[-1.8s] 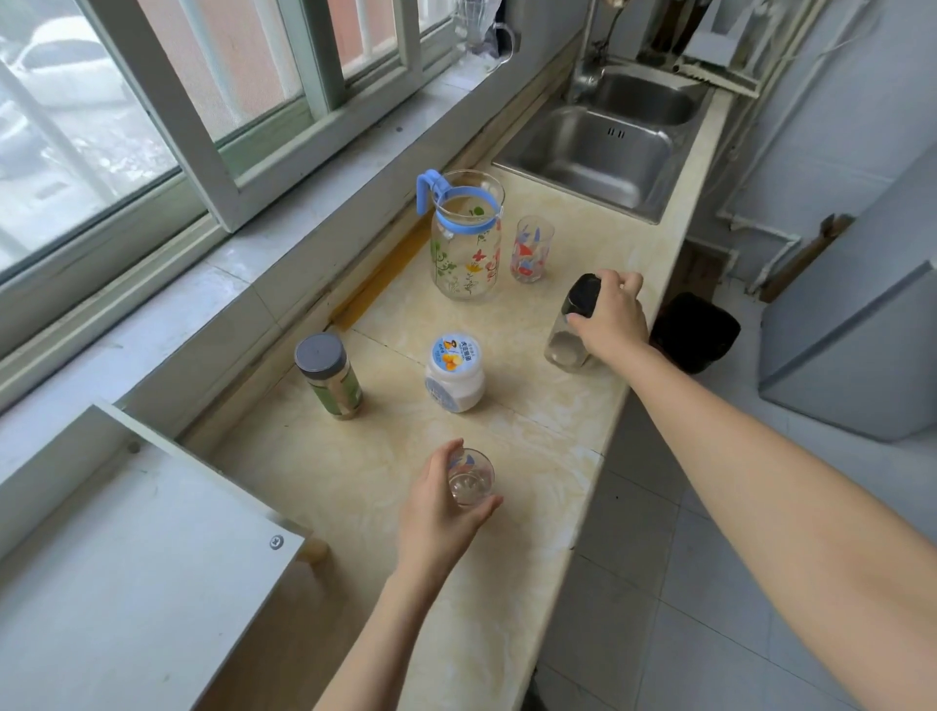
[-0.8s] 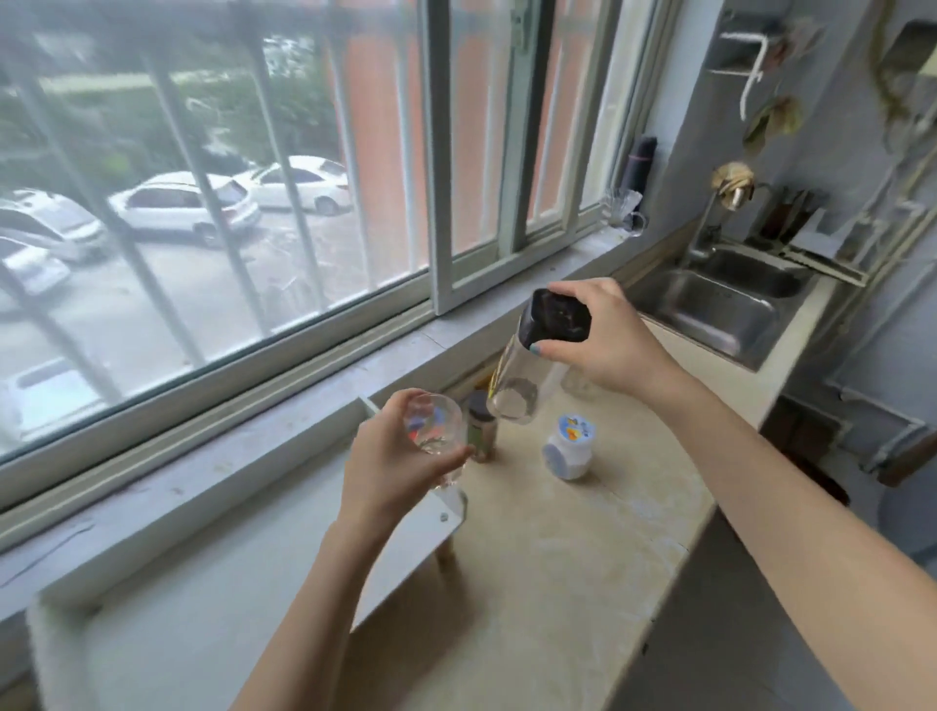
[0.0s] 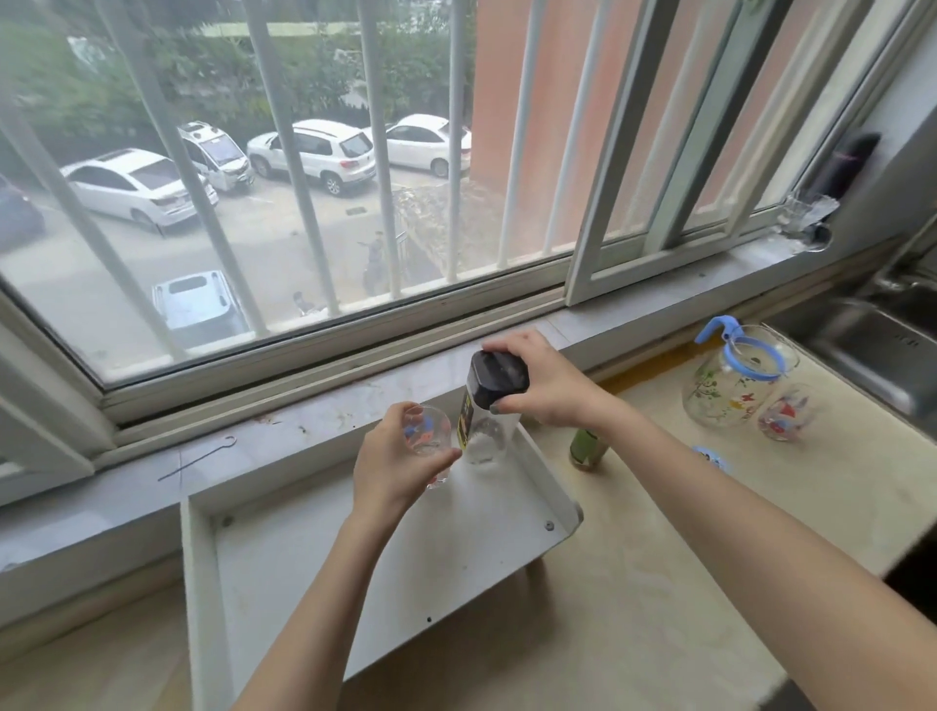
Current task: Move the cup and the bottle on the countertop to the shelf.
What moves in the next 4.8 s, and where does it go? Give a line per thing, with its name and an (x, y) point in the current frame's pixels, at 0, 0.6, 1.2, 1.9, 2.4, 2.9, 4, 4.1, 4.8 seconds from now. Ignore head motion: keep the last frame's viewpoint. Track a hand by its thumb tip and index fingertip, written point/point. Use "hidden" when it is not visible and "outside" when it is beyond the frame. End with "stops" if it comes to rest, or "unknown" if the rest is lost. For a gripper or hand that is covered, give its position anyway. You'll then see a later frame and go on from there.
green spice jar with gray lid: (589, 447) (589, 447) (589, 447) (589, 447) (589, 447) (600, 432) (652, 358) (633, 364) (367, 463)
white jar with colorful lid: (709, 459) (709, 459) (709, 459) (709, 459) (709, 459) (698, 476) (775, 406) (752, 407) (509, 478)
left hand: (460, 452)/(421, 412) (467, 456)/(427, 415) (511, 390)/(483, 325) (679, 419)/(662, 360) (645, 439)/(613, 385) (630, 433)/(601, 412) (688, 350)/(644, 316) (668, 356)/(621, 317) (396, 450)/(346, 416)
right hand: (490, 410)/(483, 346) (482, 421)/(472, 359) (566, 372)/(569, 304) (769, 403)/(787, 340) (721, 468)/(748, 416) (689, 483)/(711, 440) (772, 407)/(783, 350) (749, 409)/(761, 349) (489, 497)/(499, 391)

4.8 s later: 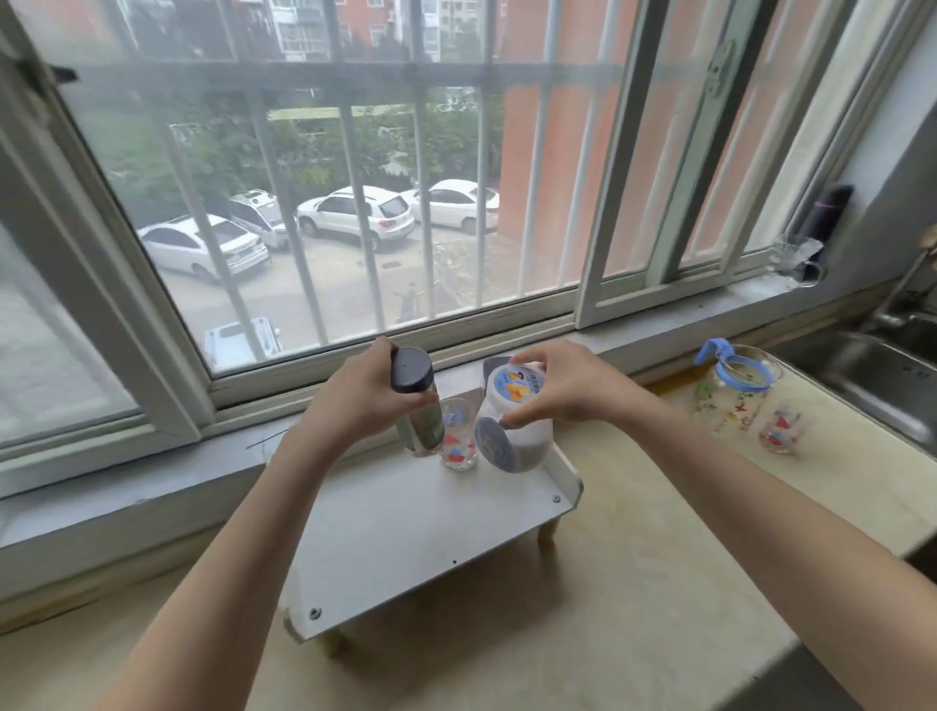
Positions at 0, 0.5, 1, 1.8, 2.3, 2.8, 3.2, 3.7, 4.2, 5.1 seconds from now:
green spice jar with gray lid: (416, 400) (324, 449) (314, 466) stops
white jar with colorful lid: (514, 418) (410, 446) (389, 455) (396, 451) stops
glass pitcher with blue handle: (732, 388) (732, 388) (732, 388) (732, 388) (732, 388) (732, 388) (732, 388) (732, 388) (735, 388) (769, 364)
small patterned glass cup: (782, 430) (782, 430) (782, 430) (782, 430) (782, 430) (782, 430) (782, 430) (782, 430) (780, 430) (832, 400)
left hand: (435, 391)/(402, 370) (340, 441)/(310, 418) (330, 463)/(301, 435) (393, 420)/(375, 377) (674, 430)/(658, 380) (910, 421)/(884, 373) (877, 384)/(849, 342) (777, 370)/(751, 324) (778, 393)/(714, 347) (823, 362)/(767, 325)
right hand: (499, 423)/(509, 362) (387, 452)/(401, 395) (367, 463)/(387, 419) (436, 440)/(439, 396) (699, 438)/(695, 384) outside outside (870, 389)/(861, 352) (797, 426)/(788, 386) (852, 389)/(838, 363)

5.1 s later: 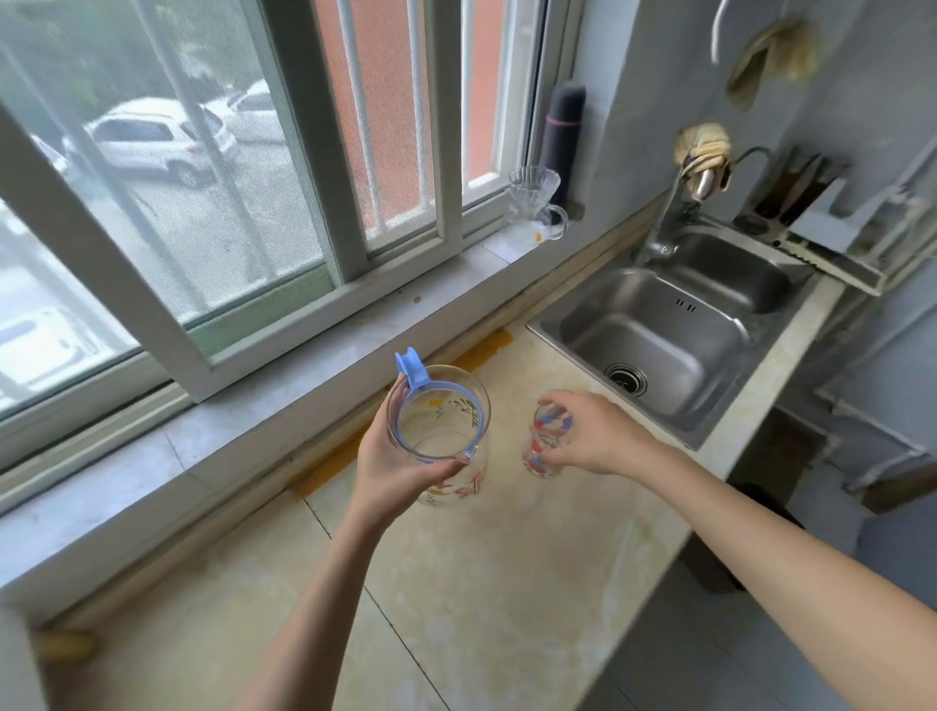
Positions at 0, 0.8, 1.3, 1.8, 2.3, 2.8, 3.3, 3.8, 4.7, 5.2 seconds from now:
glass pitcher with blue handle: (441, 434) outside outside hidden outside outside outside outside outside outside
small patterned glass cup: (548, 440) (557, 705) outside outside outside outside outside outside outside outside
left hand: (472, 458)/(421, 382) outside unknown
right hand: (540, 459)/(537, 403) outside/(519, 654) outside outside outside outside outside outside outside outside

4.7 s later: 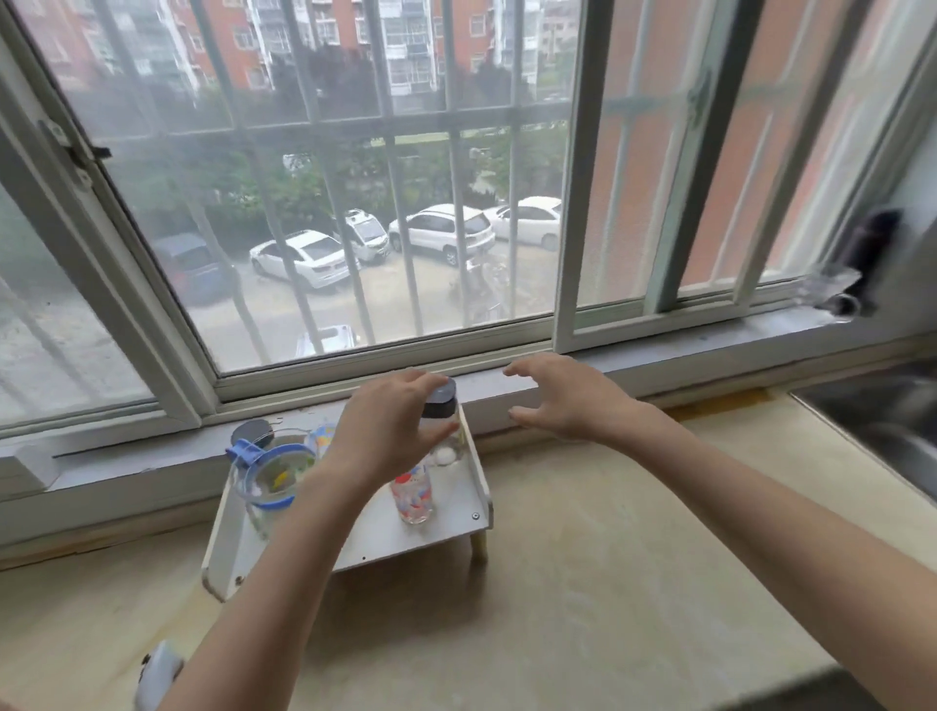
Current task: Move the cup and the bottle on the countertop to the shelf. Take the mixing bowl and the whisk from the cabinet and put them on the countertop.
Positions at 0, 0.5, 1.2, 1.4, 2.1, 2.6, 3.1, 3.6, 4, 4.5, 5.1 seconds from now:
left hand: (459, 417)/(451, 372) (516, 407)/(508, 367) (576, 511)/(557, 454) (554, 589)/(526, 517) outside outside outside outside outside outside outside
right hand: (509, 408)/(503, 363) (561, 402)/(557, 359) (610, 489)/(587, 432) (591, 556)/(560, 486) outside outside outside outside outside outside outside

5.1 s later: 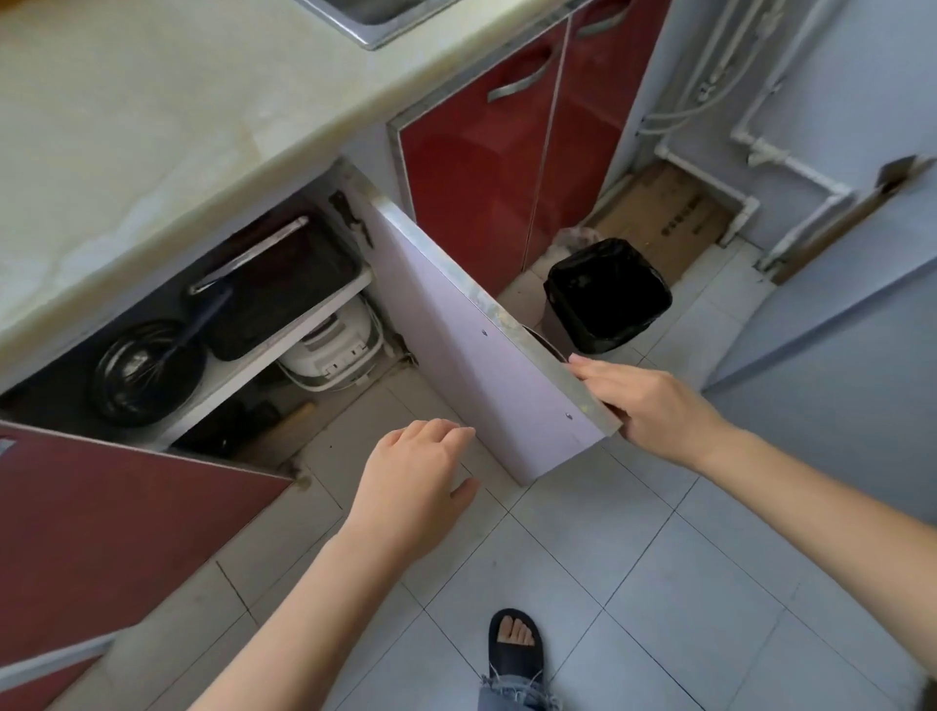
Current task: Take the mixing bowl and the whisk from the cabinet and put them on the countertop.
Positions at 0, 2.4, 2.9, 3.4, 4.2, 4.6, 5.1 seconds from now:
red cabinet door: (476, 344) (521, 372) stops
steel mixing bowl: (146, 372) (140, 378) (170, 371) (200, 364) (126, 453) outside outside
whisk with blue handle: (183, 339) (166, 344) (181, 347) (245, 349) (240, 343) outside outside
left hand: (474, 476)/(472, 426) (173, 402)/(192, 397) unknown
right hand: (604, 401)/(567, 377) (213, 329)/(190, 310) (209, 340)/(207, 330) (285, 356)/(298, 359) (320, 407)/(320, 443) outside outside

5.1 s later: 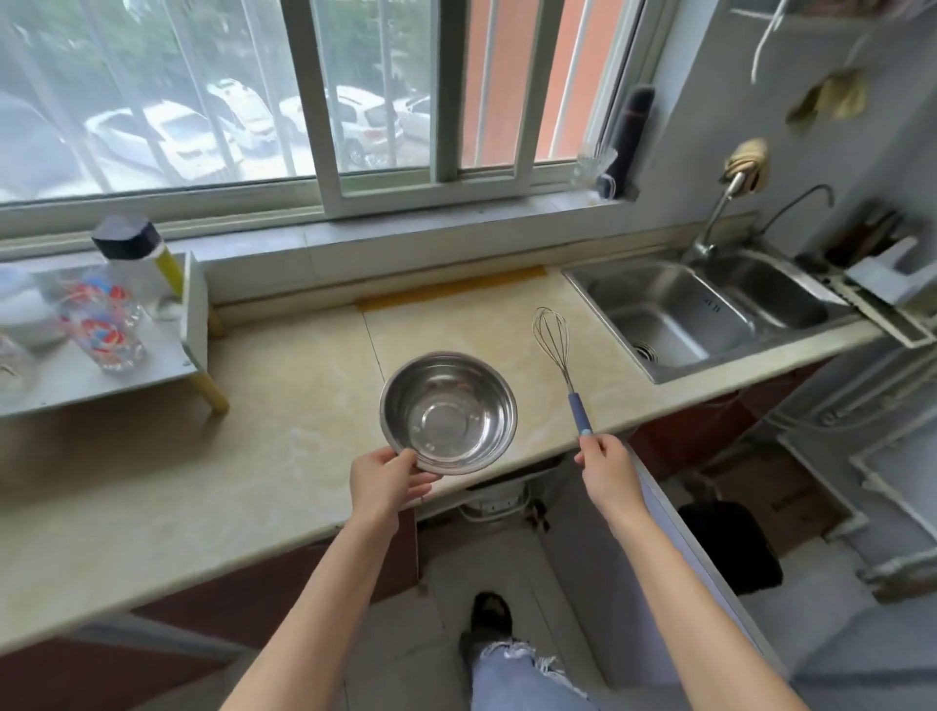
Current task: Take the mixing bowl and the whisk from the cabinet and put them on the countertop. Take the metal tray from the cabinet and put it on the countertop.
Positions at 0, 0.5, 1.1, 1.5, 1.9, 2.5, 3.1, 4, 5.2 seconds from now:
steel mixing bowl: (448, 412) (463, 328) (496, 286) (496, 295) (495, 300) (495, 300) (495, 300) hidden hidden
whisk with blue handle: (570, 386) (566, 306) (555, 285) (549, 293) (546, 291) (549, 299) (549, 299) hidden hidden
left hand: (411, 460)/(424, 459) (434, 357)/(443, 356) (477, 300)/(484, 301) (476, 306)/(484, 309) (476, 310)/(477, 320) (445, 333)/(445, 335) (463, 436)/(458, 421) (543, 540)/(537, 534) (475, 496)/(483, 498)
right hand: (589, 431)/(578, 448) (581, 338)/(578, 350) (575, 306)/(576, 313) (565, 313)/(569, 318) (560, 311)/(570, 312) (527, 323)/(532, 320) (538, 430)/(543, 412) (576, 532)/(580, 518) (554, 477)/(555, 479)

